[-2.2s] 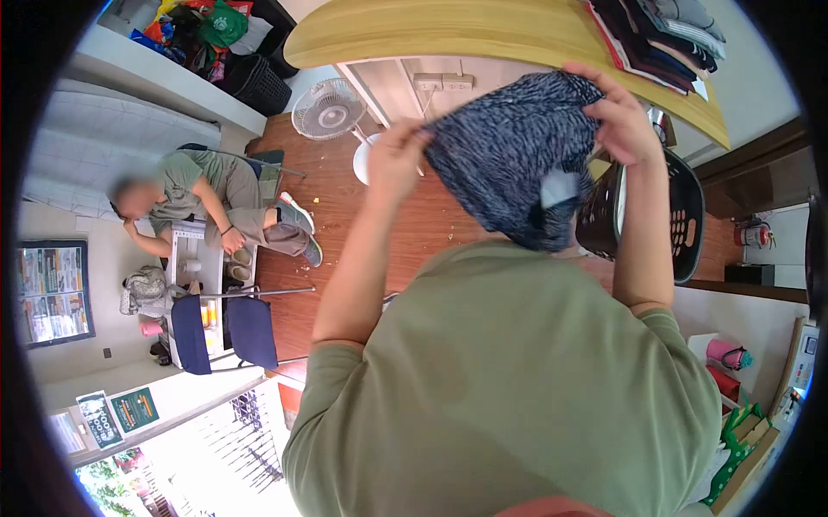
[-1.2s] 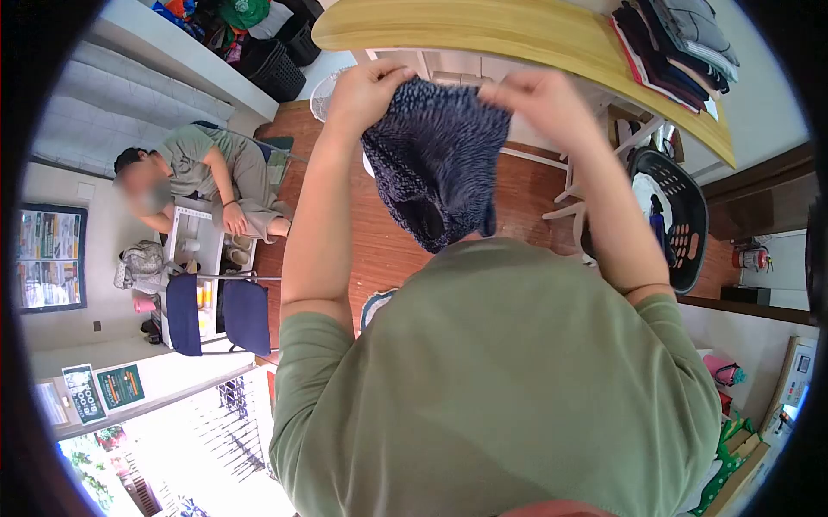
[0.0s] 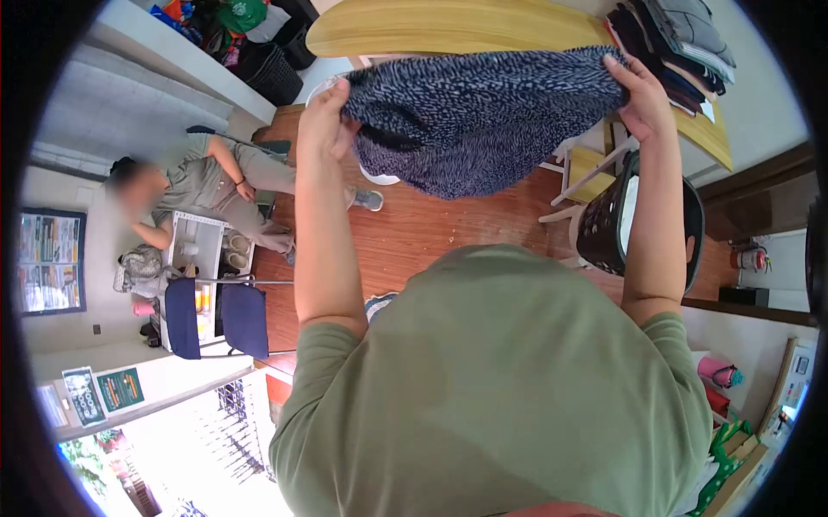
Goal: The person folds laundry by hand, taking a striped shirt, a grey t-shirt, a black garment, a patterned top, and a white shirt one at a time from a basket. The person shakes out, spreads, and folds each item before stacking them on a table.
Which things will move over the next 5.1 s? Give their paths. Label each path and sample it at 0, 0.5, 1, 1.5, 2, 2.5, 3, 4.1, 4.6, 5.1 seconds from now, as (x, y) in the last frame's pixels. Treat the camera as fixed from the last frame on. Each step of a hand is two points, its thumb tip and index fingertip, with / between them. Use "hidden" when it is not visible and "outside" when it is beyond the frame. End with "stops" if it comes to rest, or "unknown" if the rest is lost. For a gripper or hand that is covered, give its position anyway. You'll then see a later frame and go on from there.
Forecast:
navy patterned top: (479, 116) (425, 120) (481, 125) (496, 97) (456, 71) (479, 105) (551, 126) (493, 97) (530, 65) (442, 147)
dark blue spray bottle: (653, 233) (653, 233) (653, 233) (653, 233) (653, 233) (653, 233) (653, 233) (601, 114) (669, 240) hidden
left hand: (352, 86)/(359, 92) (267, 80)/(266, 71) (427, 125)/(404, 69) (361, 102)/(364, 78) (316, 66)/(316, 48) (312, 78)/(307, 75) (514, 101)/(504, 103) (520, 85)/(516, 91) (552, 94)/(554, 103) (350, 170)/(384, 166)
right hand: (603, 60)/(603, 45) (608, 41)/(598, 25) (507, 43)/(489, 23) (623, 30)/(618, 17) (646, 53)/(636, 46) (654, 92)/(656, 95) (665, 135)/(668, 142) (580, 114)/(575, 113) (662, 203)/(670, 183) (571, 90)/(570, 88)

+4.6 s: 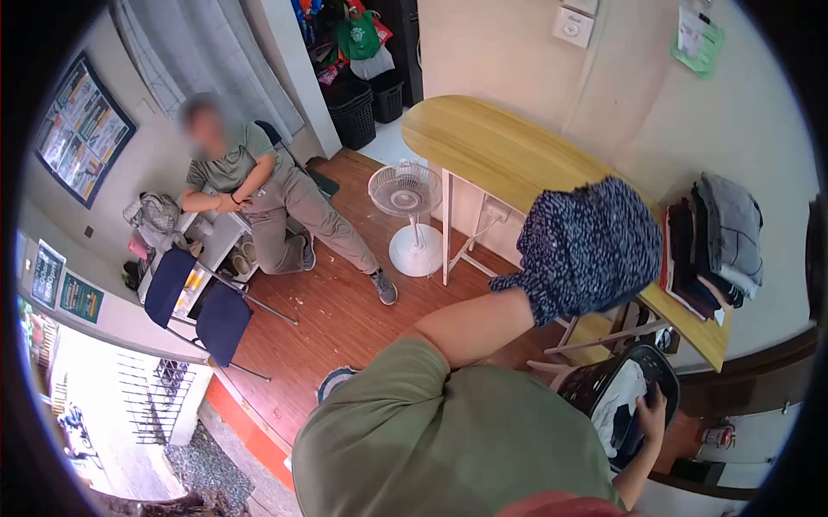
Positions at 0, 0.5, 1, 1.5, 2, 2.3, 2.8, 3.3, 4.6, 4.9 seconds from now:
navy patterned top: (585, 248) (479, 303) (533, 325) (552, 277) (549, 305) (502, 144) (517, 161) (511, 163) (495, 88) (528, 33)
dark blue spray bottle: (633, 433) hidden hidden hidden hidden hidden hidden hidden (619, 324) (619, 324)
left hand: (591, 285)/(588, 288) (389, 276)/(420, 286) (492, 309)/(505, 329) (484, 239)/(503, 263) (484, 287)/(485, 290) (430, 68)/(437, 74) (460, 141)/(450, 123) (470, 129)/(464, 121) outside outside
right hand: (642, 397)/(656, 380) (608, 300)/(608, 299) (571, 303)/(571, 297) (653, 292)/(649, 285) (621, 258)/(623, 249) (729, 165)/(732, 165) (608, 205)/(620, 209) (556, 112)/(568, 112) (708, 79)/(717, 83) unknown

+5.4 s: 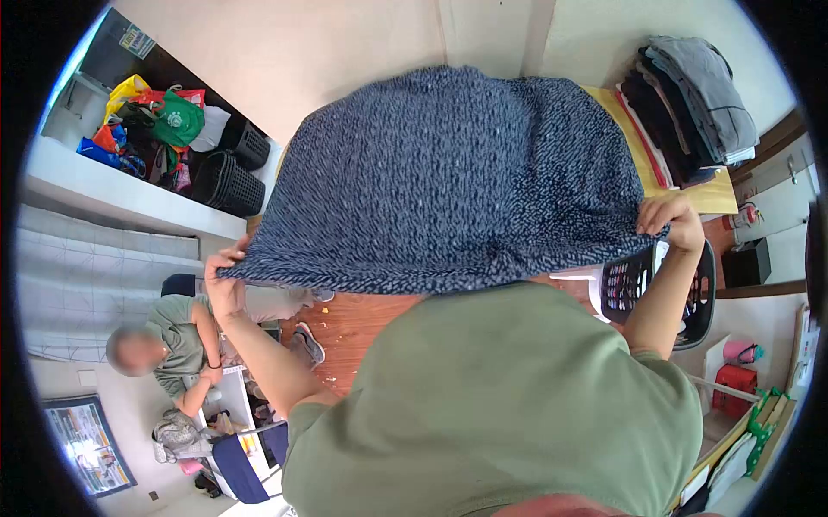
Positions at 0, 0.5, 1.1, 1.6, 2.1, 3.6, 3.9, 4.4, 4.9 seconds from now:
navy patterned top: (446, 181) (389, 109) (382, 29) (396, 112) (456, 157) (391, 105) (436, 99) (458, 122) (334, 154)
left hand: (238, 270)/(227, 262) (254, 172)/(262, 163) (182, 85)/(191, 77) (264, 237)/(265, 225) (500, 127)/(470, 125) (256, 135)/(256, 124) (270, 208)/(271, 204) (299, 185)/(274, 182) (289, 211)/(291, 213)
right hand: (667, 234)/(660, 231) (632, 123)/(624, 124) outside (643, 181)/(642, 180) (538, 101)/(543, 93) (620, 64)/(617, 56) (595, 145)/(594, 123) (593, 112)/(598, 96) (535, 156)/(529, 127)

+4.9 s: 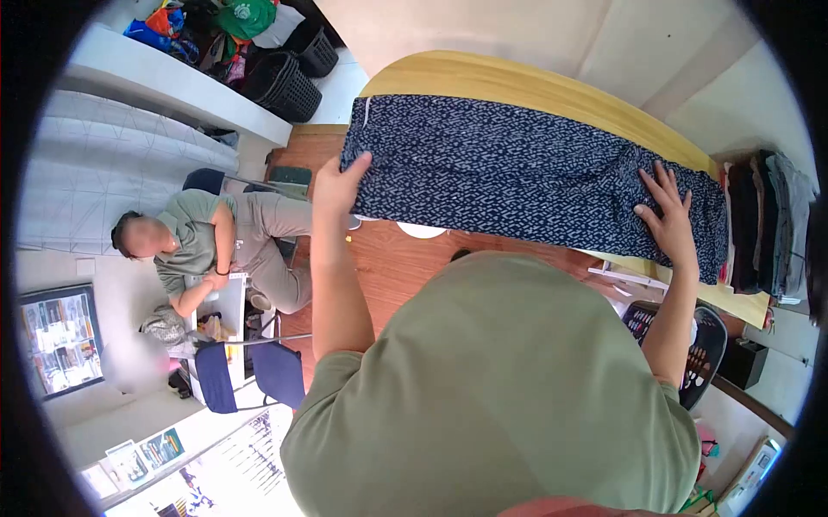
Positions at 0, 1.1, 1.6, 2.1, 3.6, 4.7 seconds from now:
navy patterned top: (524, 174) (607, 186) (632, 197) (657, 206) (709, 216) (709, 216)
white shirt: (678, 358) (678, 358) (678, 358) (678, 358) (681, 355) (688, 388)
left hand: (366, 154)/(365, 154) (484, 117)/(473, 125) (677, 211)/(670, 182) (655, 226)/(648, 186) unknown
right hand: (642, 204)/(649, 174) (594, 222)/(606, 190) (670, 215)/(668, 193) (691, 258)/(697, 226) (661, 370)/(668, 365) (699, 387)/(702, 382)

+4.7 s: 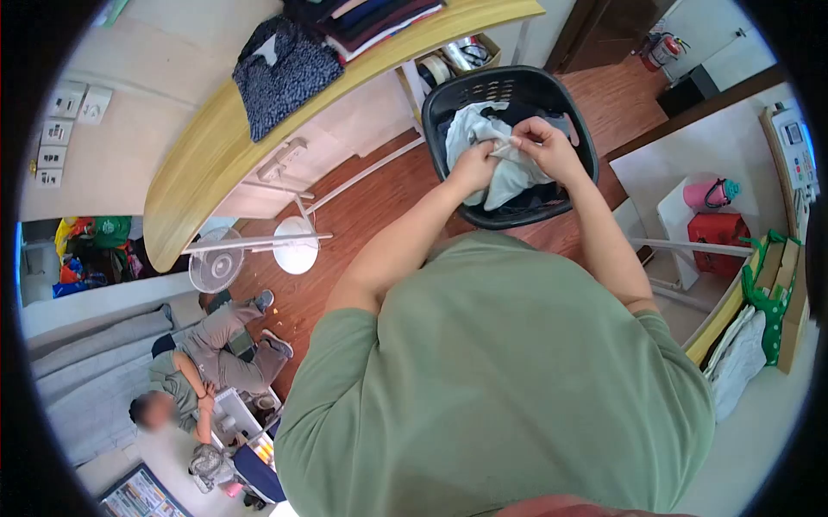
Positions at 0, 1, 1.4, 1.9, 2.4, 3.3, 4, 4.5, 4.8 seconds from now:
white shirt: (494, 158) (207, 172) (217, 310) (194, 343) (176, 374) (219, 330) (222, 351) (207, 351) (183, 352)
right hand: (517, 141)/(516, 133) (572, 71)/(577, 43) (226, 46)/(205, 24) unknown

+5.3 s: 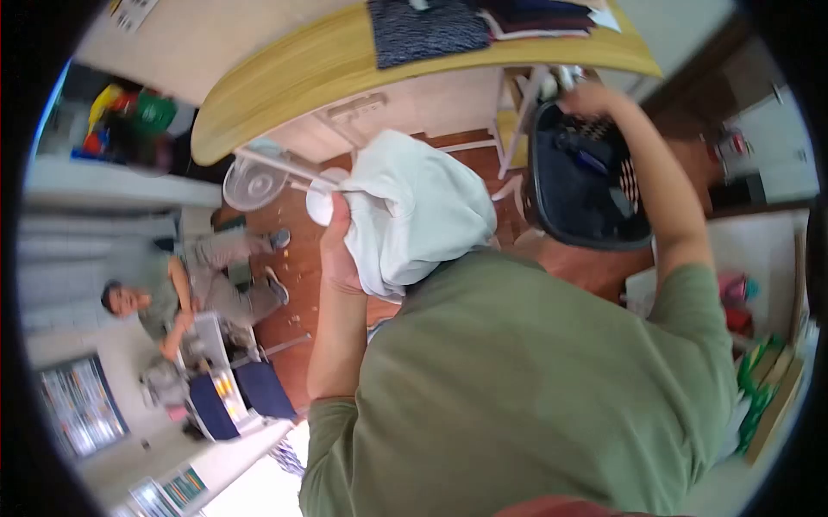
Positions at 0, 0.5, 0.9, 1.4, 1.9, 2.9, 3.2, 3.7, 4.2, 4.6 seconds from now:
white shirt: (414, 213) (398, 202) (362, 144) (374, 134) (442, 169) (191, 266) (200, 243) (220, 238) (216, 242) (191, 337)
dark blue spray bottle: (589, 158) (589, 138) (483, 187) (584, 197) hidden hidden hidden hidden hidden hidden
left hand: (326, 193)/(381, 172) (343, 183)/(378, 164) (299, 95)/(336, 83) (262, 46)/(309, 37) (351, 240)/(342, 223) (167, 251)/(165, 233) (259, 262)/(245, 232) (268, 313)/(268, 293) (235, 315)/(226, 282) (173, 400)/(172, 394)
right hand: (563, 108)/(573, 108) (577, 141)/(585, 111) (442, 203)/(444, 175) (550, 172)/(552, 106) outside (138, 271)/(136, 241) (124, 265)/(131, 226) (136, 159)/(140, 131) outside (202, 89)/(204, 80)

